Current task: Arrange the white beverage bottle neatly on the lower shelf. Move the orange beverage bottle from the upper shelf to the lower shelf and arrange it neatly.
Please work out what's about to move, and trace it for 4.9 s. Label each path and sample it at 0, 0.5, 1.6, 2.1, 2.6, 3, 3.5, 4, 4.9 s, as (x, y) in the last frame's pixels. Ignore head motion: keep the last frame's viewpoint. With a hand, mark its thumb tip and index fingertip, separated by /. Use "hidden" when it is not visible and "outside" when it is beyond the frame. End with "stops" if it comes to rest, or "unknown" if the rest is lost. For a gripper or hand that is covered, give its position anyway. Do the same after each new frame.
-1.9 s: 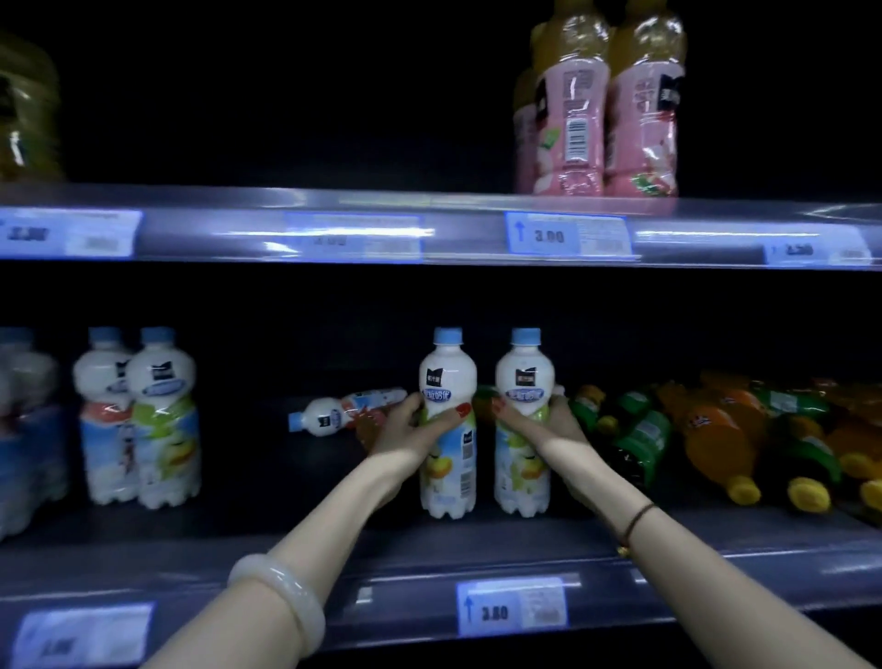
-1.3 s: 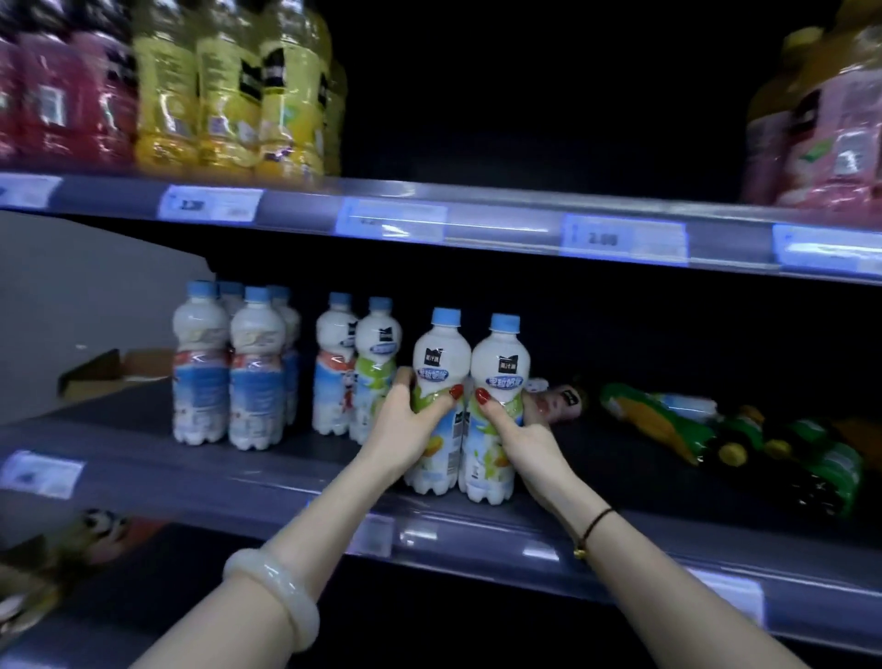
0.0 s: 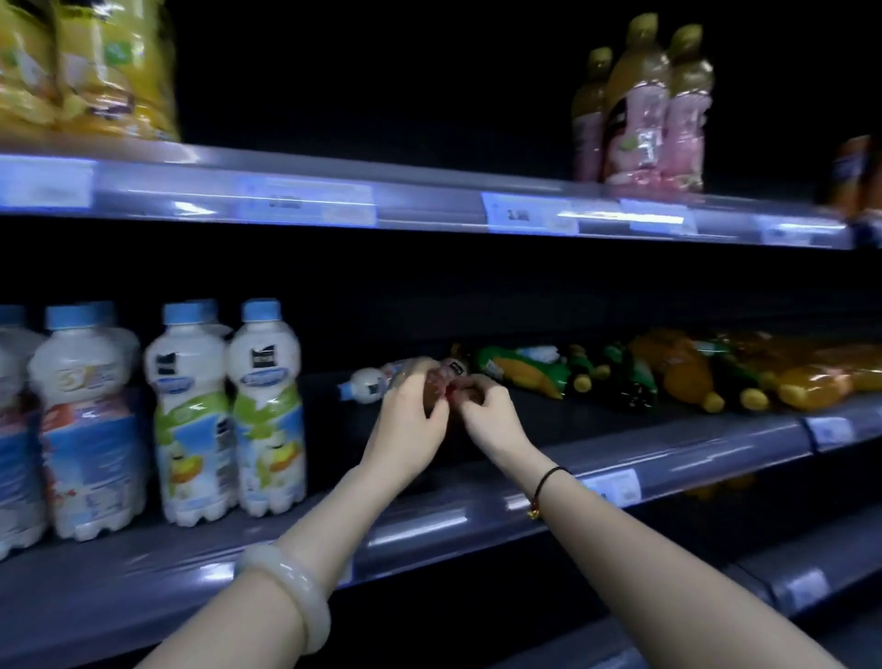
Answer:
orange soda bottle with yellow cap: (679, 370) (679, 370) (696, 364) (733, 341) (756, 348) (854, 316) outside outside (789, 484)
orange soda bottle with yellow cap: (823, 385) (823, 385) (823, 385) (823, 385) (822, 380) outside outside outside (817, 476)
left hand: (439, 395)/(446, 368) (539, 369)/(541, 362) (691, 384)/(691, 325) (742, 366)/(735, 321) (769, 376)/(758, 329) (878, 345)/(850, 288) outside outside (825, 468)/(758, 453)
right hand: (452, 399)/(443, 387) (539, 382)/(541, 363) (684, 344)/(686, 347) (802, 358)/(771, 347) (837, 405)/(800, 359) outside outside outside (808, 474)/(793, 441)

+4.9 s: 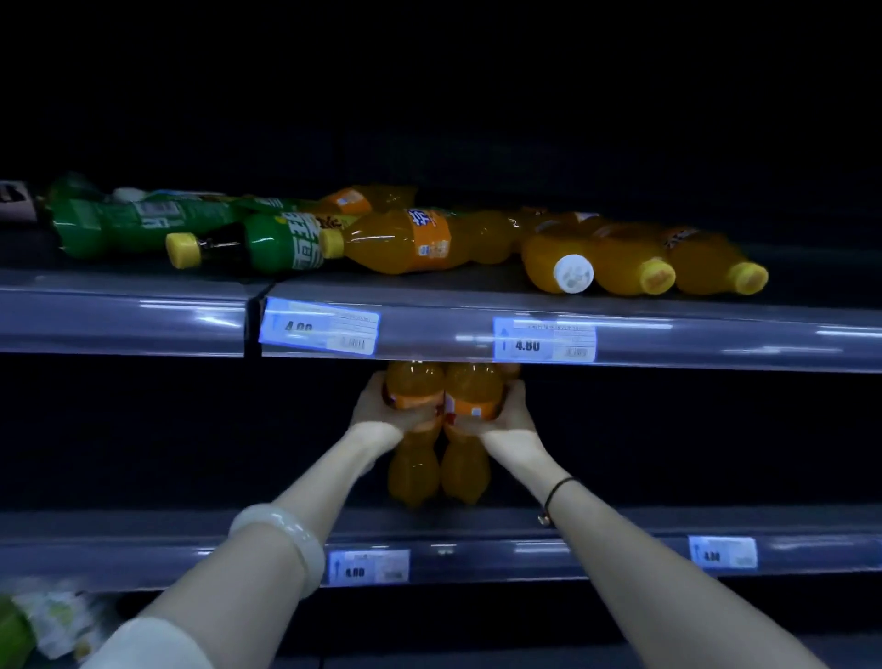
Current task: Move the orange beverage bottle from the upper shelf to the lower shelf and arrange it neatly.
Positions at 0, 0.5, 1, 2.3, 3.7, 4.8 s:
orange soda bottle with yellow cap: (413, 425) (416, 408) (416, 405) (428, 404) stops
orange soda bottle with yellow cap: (470, 425) (467, 408) (466, 405) (487, 405) stops
orange soda bottle with white cap: (555, 255) (555, 255) (555, 255) (529, 216) (499, 176) (440, 495)
orange soda bottle with yellow cap: (627, 259) (627, 259) (627, 259) (627, 209) (583, 183) (532, 499)
left hand: (452, 411)/(409, 375) (437, 387)/(407, 357) (432, 394)/(399, 364) (560, 245)/(535, 180) (545, 205)/(502, 150) (501, 539)/(443, 461)
right hand: (451, 417)/(489, 372) (451, 392)/(481, 362) (478, 399)/(494, 374) (587, 184)/(580, 151) (562, 158)/(609, 119) (498, 531)/(551, 451)

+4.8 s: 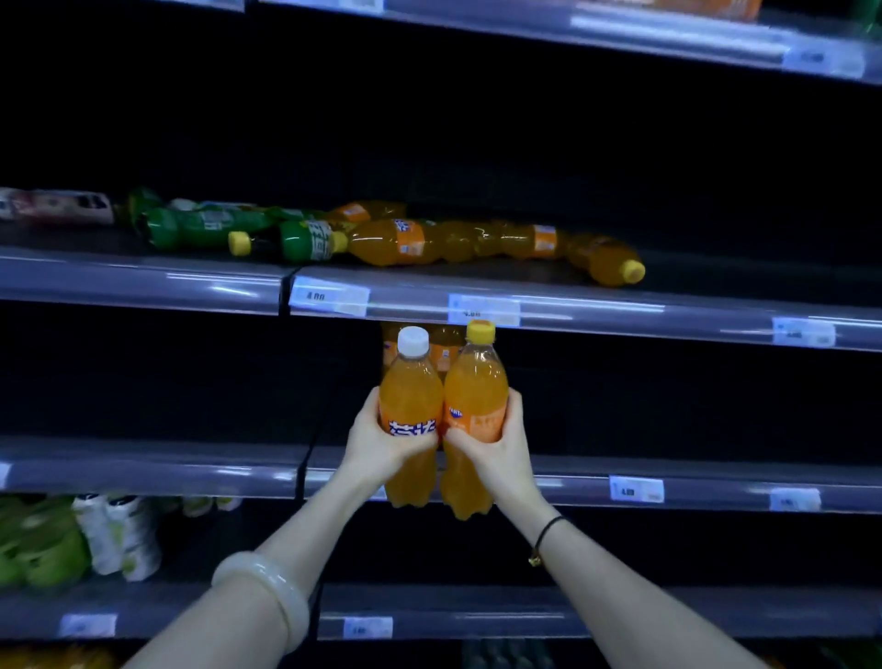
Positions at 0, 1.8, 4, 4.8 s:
orange soda bottle with white cap: (411, 418) (398, 373) (402, 356) (402, 356)
orange soda bottle with yellow cap: (474, 421) (439, 374) (439, 359) (439, 359)
orange soda bottle with yellow cap: (407, 241) (407, 241) (526, 192) (517, 196)
orange soda bottle with yellow cap: (604, 258) (604, 258) (593, 255) (573, 195)
left hand: (445, 434)/(411, 388) (415, 379)/(376, 341) (552, 175)/(518, 148) (542, 175)/(508, 147)
right hand: (442, 426)/(482, 381) (435, 381)/(456, 361) (619, 272)/(581, 235) (573, 110)/(597, 117)

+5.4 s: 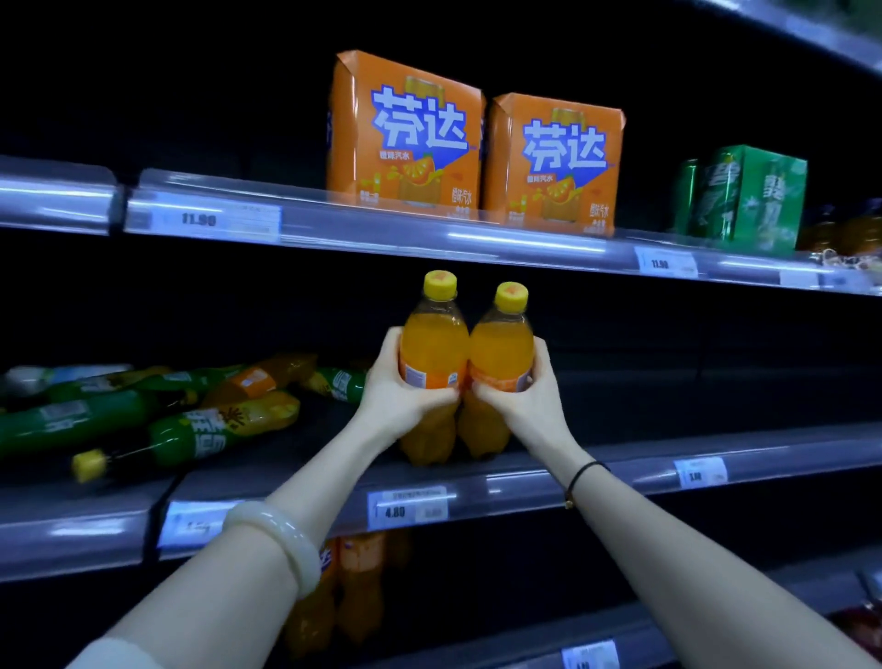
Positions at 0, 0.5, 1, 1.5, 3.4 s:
orange soda bottle with yellow cap: (433, 370) (405, 487) outside (318, 609) (264, 568)
orange soda bottle with yellow cap: (496, 371) (496, 495) outside (386, 629) (404, 553)
left hand: (462, 392)/(428, 338) (452, 511)/(400, 434) outside/(324, 622) (349, 629)/(307, 563) (285, 535)/(264, 508)
right hand: (467, 384)/(502, 338) (461, 503)/(493, 431) outside/(407, 611) (356, 636)/(390, 573) (381, 532)/(409, 505)

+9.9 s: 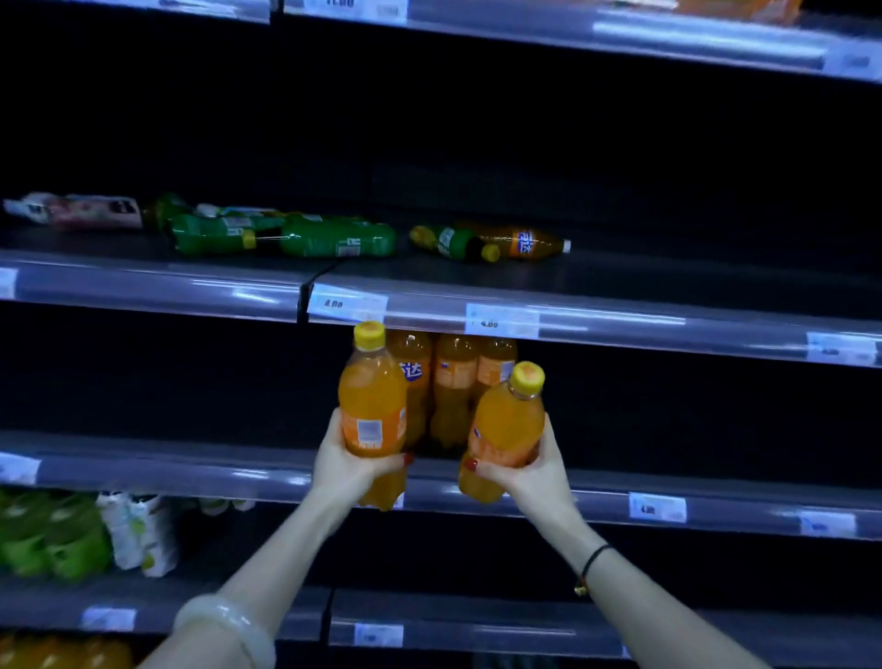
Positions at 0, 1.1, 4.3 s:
orange soda bottle with yellow cap: (503, 433) (439, 403) (438, 407)
orange soda bottle with white cap: (521, 244) (521, 244) (499, 221)
left hand: (409, 462)/(371, 410) (394, 420)/(372, 382) (485, 250)/(467, 244)
right hand: (468, 470)/(503, 413) (414, 406)/(450, 378) (513, 247)/(484, 205)

